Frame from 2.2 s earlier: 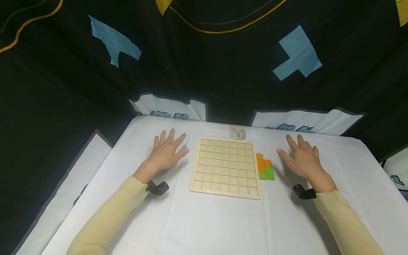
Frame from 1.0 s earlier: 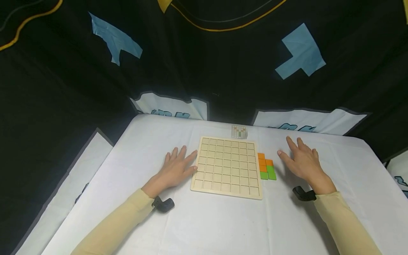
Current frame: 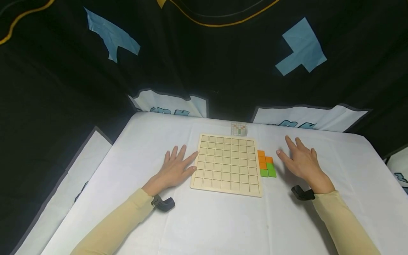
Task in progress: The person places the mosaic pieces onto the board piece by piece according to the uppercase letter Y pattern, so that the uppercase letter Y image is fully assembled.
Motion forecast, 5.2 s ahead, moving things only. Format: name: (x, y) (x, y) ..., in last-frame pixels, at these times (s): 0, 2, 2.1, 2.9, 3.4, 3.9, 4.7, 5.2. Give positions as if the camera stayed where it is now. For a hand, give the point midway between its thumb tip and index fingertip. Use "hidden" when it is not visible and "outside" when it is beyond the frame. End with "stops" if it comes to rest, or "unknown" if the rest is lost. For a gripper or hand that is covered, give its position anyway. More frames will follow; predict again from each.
right hand: (276, 144) (264, 170) (264, 171) (264, 174) (266, 177) stops

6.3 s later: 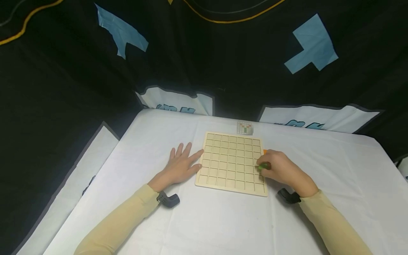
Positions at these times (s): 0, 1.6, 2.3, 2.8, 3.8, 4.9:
green square mosaic tile: (262, 167) (232, 173) stops
right hand: (254, 168) (225, 174) (224, 176) (224, 176) (224, 176) (243, 165)

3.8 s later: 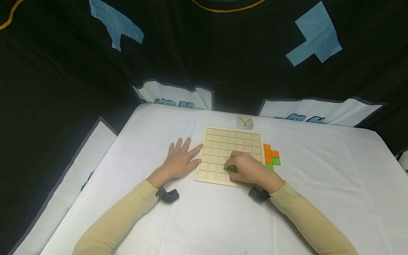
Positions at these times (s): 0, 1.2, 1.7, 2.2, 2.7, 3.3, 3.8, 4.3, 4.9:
right hand: (223, 171) (242, 159) (262, 157) (268, 159) (268, 160) (268, 160) (269, 163) (272, 165) (272, 165)

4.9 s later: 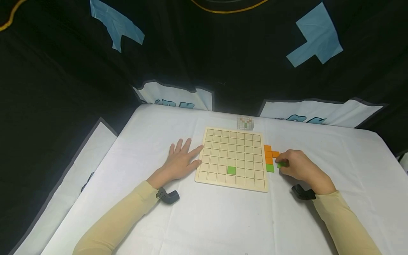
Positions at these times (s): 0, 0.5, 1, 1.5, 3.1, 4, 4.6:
green square mosaic tile: (281, 165) (281, 165) (279, 162) (273, 159) (235, 160) stops
right hand: (273, 166) (272, 165) (270, 164) (264, 160) (227, 161) stops

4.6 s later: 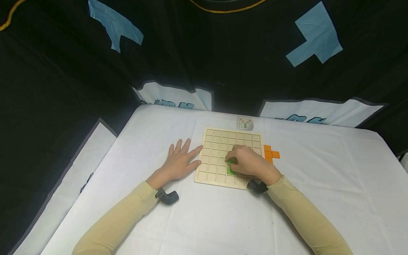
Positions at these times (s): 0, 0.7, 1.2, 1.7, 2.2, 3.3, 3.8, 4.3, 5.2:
right hand: (224, 163) (224, 163) (224, 163) (224, 161) (224, 162) (229, 157) (246, 149) (264, 152) (269, 163)

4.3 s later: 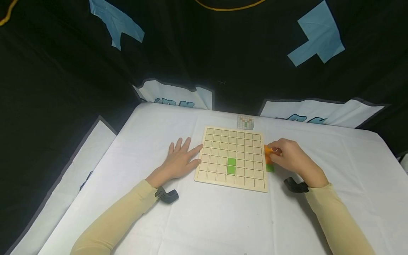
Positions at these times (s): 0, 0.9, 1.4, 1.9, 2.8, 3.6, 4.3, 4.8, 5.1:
right hand: (264, 151) (269, 162) (263, 166) (261, 168) (264, 170) (265, 171) (264, 170) (263, 167) (259, 163)

